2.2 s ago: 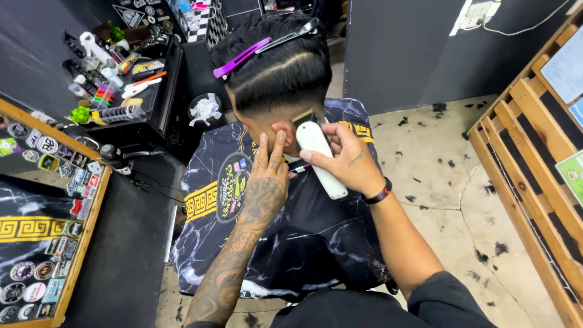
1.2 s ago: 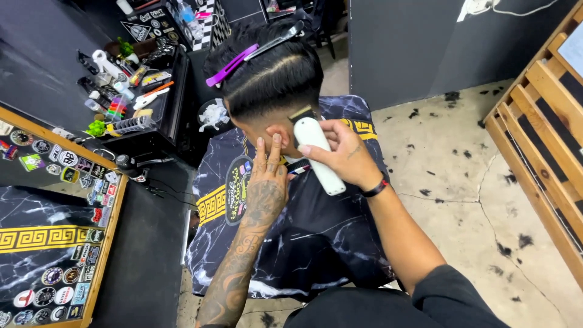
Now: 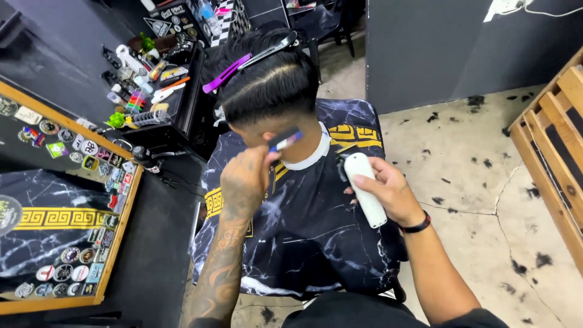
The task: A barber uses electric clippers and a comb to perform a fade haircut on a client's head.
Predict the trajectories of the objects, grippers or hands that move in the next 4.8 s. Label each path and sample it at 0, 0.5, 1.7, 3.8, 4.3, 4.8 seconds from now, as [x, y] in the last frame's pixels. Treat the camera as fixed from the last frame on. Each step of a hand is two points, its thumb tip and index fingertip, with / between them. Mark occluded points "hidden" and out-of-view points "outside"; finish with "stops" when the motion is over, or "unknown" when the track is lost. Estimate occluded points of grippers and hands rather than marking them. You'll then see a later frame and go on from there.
white electric hair clipper: [363, 188] [399, 196] [307, 162] [425, 233] [449, 267] [444, 257]
small blue, white and red brush: [285, 142] [298, 154] [291, 176] hidden hidden [298, 181]
left hand: [277, 160]/[268, 152] [294, 160]/[283, 168] [288, 176]/[276, 170] unknown
right hand: [353, 180]/[351, 164] [396, 184]/[390, 175] [292, 161]/[315, 135] [417, 228]/[439, 215] [435, 264]/[468, 251] [436, 253]/[457, 244]

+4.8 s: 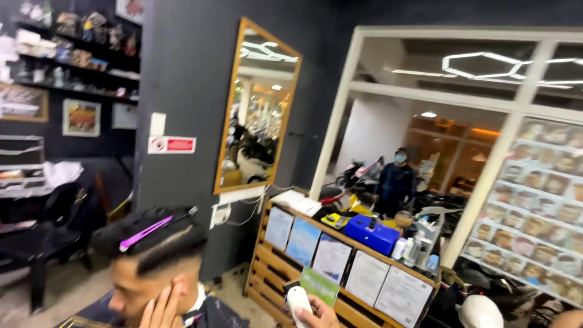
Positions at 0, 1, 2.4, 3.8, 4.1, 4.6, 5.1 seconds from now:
white electric hair clipper: [300, 308] [226, 314] [198, 297] [202, 296] [201, 294] [204, 297] [200, 308]
small blue, white and red brush: [189, 321] [172, 327] outside stops
left hand: [176, 314]/[177, 323] outside/[156, 327] outside stops
right hand: [297, 305]/[298, 299] [217, 311]/[218, 295] [189, 295]/[191, 276] [193, 291]/[191, 280] [191, 289]/[189, 279] [195, 290]/[194, 279] [193, 305]/[191, 286]

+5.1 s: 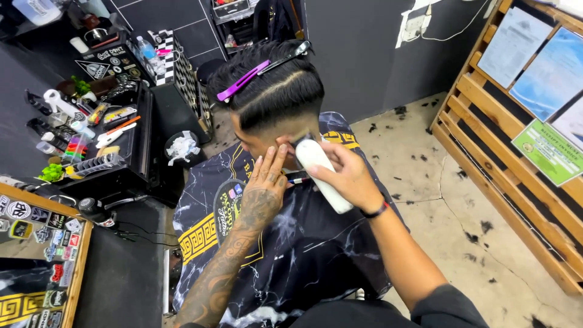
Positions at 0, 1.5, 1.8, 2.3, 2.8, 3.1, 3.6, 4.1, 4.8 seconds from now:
white electric hair clipper: [322, 173] [279, 181] [275, 181] [274, 181] [278, 185] [276, 184] [276, 180] [275, 176] [278, 179]
small blue, white and red brush: [297, 180] [273, 246] [267, 266] [263, 257] [267, 261] [269, 262] [272, 262] stops
left hand: [293, 182]/[281, 177] [263, 251]/[262, 261] [261, 272]/[262, 279] [258, 266]/[262, 270] [261, 269]/[263, 275] [263, 267]/[263, 277] [266, 268]/[266, 277] stops
right hand: [310, 170]/[317, 146] [270, 174]/[272, 161] [267, 172]/[271, 160] [264, 173]/[268, 161] [270, 176]/[272, 165] [269, 174]/[269, 164] [269, 172]/[268, 159] [270, 167]/[268, 156] [275, 169]/[272, 161]

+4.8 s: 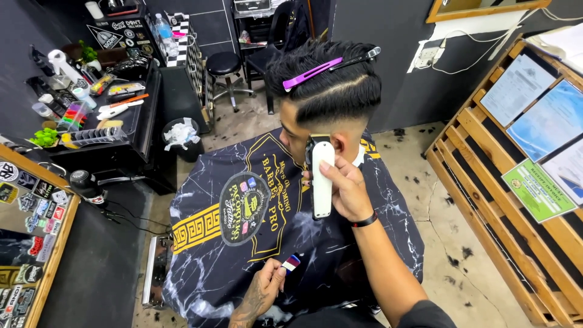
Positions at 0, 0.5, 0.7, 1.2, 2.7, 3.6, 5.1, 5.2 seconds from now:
white electric hair clipper: [322, 177] [325, 176] [323, 194] [355, 239] [316, 179] [317, 183] stops
small blue, white and red brush: [290, 264] [287, 245] [272, 185] [314, 137] hidden hidden hidden hidden
left hand: [284, 268]/[282, 278] [278, 250]/[279, 260] [263, 189]/[269, 201] [302, 139]/[298, 139] [310, 186]/[315, 175] [311, 187]/[318, 171] [312, 189]/[315, 174] [309, 190]/[311, 177]
right hand: [321, 166]/[316, 158] [324, 165]/[320, 158] [318, 181]/[314, 172] [351, 228]/[337, 215] [307, 170]/[307, 160] [310, 173]/[311, 165] [315, 169]/[312, 159] [316, 170]/[311, 160]

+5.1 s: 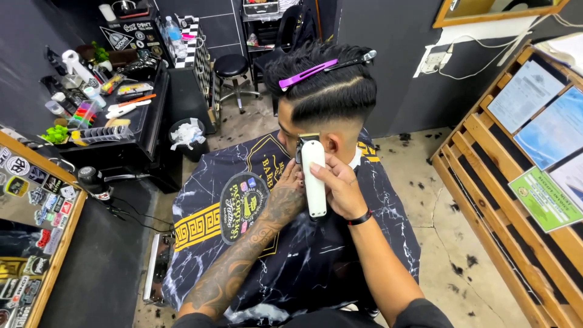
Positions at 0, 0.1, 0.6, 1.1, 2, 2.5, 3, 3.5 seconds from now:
white electric hair clipper: [313, 176] [316, 178] [321, 191] [395, 217] [354, 170] [360, 172] stops
small blue, white and red brush: hidden hidden hidden [304, 168] [317, 175] [324, 179] stops
left hand: [309, 187]/[313, 173] [307, 188]/[310, 175] [309, 204]/[311, 176] [296, 166]/[289, 163] [323, 179]/[315, 170] [321, 180]/[313, 170] [322, 181]/[311, 173] [322, 181]/[309, 176]
right hand: [310, 165]/[308, 157] [312, 167]/[308, 158] [316, 182]/[309, 167] [394, 205]/[383, 194] [343, 164]/[358, 143] [349, 164]/[361, 148] [351, 159]/[358, 146] [351, 161]/[356, 144]

